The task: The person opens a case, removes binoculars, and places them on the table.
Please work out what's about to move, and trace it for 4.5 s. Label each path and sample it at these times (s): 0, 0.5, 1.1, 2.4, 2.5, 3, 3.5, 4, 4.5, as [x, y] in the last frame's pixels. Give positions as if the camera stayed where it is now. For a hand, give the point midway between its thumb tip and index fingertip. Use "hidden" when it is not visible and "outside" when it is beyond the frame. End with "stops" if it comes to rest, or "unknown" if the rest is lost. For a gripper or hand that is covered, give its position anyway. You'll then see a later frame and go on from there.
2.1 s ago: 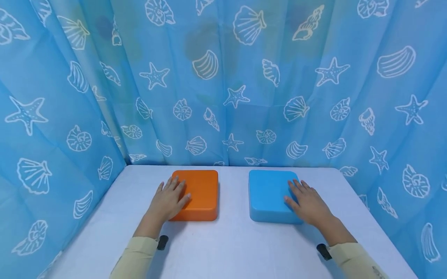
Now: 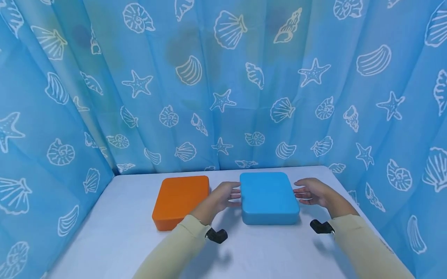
right hand: [296, 181] [294, 180] [292, 178] [283, 188] stops

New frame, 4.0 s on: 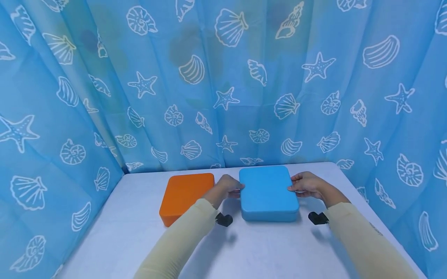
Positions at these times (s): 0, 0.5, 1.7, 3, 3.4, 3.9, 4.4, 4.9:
blue square lid: [267, 188] [267, 189] [271, 209] [275, 247] [275, 252] [276, 256] stops
left hand: [243, 182] [243, 182] [246, 197] [246, 229] [246, 236] [247, 241] stops
right hand: [289, 182] [289, 182] [295, 200] [303, 232] [304, 239] [304, 242] stops

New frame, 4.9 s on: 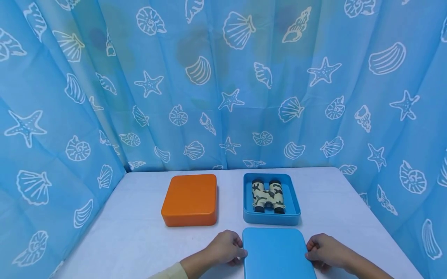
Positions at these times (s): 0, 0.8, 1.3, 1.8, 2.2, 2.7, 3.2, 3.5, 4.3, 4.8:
blue square lid: [279, 260] [271, 271] stops
left hand: [248, 245] [241, 235] [217, 209] [183, 187] [175, 188] [175, 188] [173, 184] [172, 186] [176, 190] [176, 190]
right hand: [306, 249] [303, 241] [292, 209] [263, 193] [239, 186] [221, 186] [220, 184] [221, 184] [219, 188] [218, 189]

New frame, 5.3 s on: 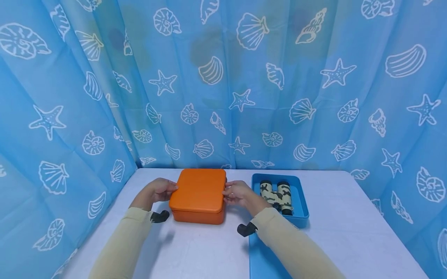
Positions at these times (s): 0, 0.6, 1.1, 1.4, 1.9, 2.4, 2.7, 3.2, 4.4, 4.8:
orange square lid: [199, 190] [199, 195] [197, 205] [195, 211] [193, 222] [192, 235] [192, 243] [190, 252] [191, 255] [192, 256]
left hand: [184, 185] [183, 188] [181, 195] [179, 200] [176, 209] [175, 220] [174, 228] [171, 239] [175, 242] [176, 242]
right hand: [226, 186] [228, 189] [226, 197] [225, 203] [225, 211] [226, 222] [226, 230] [225, 239] [224, 244] [224, 245]

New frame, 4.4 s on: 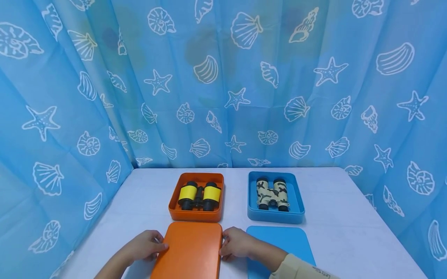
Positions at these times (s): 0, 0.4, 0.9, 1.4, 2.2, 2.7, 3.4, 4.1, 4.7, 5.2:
yellow and black binoculars: [200, 195] [200, 195] [200, 195] [200, 195] [200, 195] [195, 194] [196, 193] [198, 190] [198, 187] [212, 181]
left hand: [173, 241] [174, 241] [177, 209] [183, 193] [187, 192] stops
right hand: [222, 242] [222, 243] [225, 219] [226, 191] [203, 192] [199, 195] [201, 194] [202, 190] [201, 185] [216, 179]

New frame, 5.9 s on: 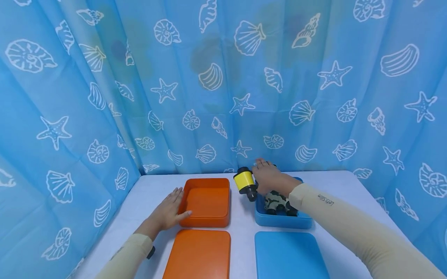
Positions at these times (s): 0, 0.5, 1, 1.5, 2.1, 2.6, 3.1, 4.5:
yellow and black binoculars: [258, 181] [278, 178] [297, 178] [325, 180] [338, 192] [343, 198] stops
right hand: [257, 177] [277, 174] [298, 177] [324, 180] [338, 192] [345, 197] [337, 192] [284, 186]

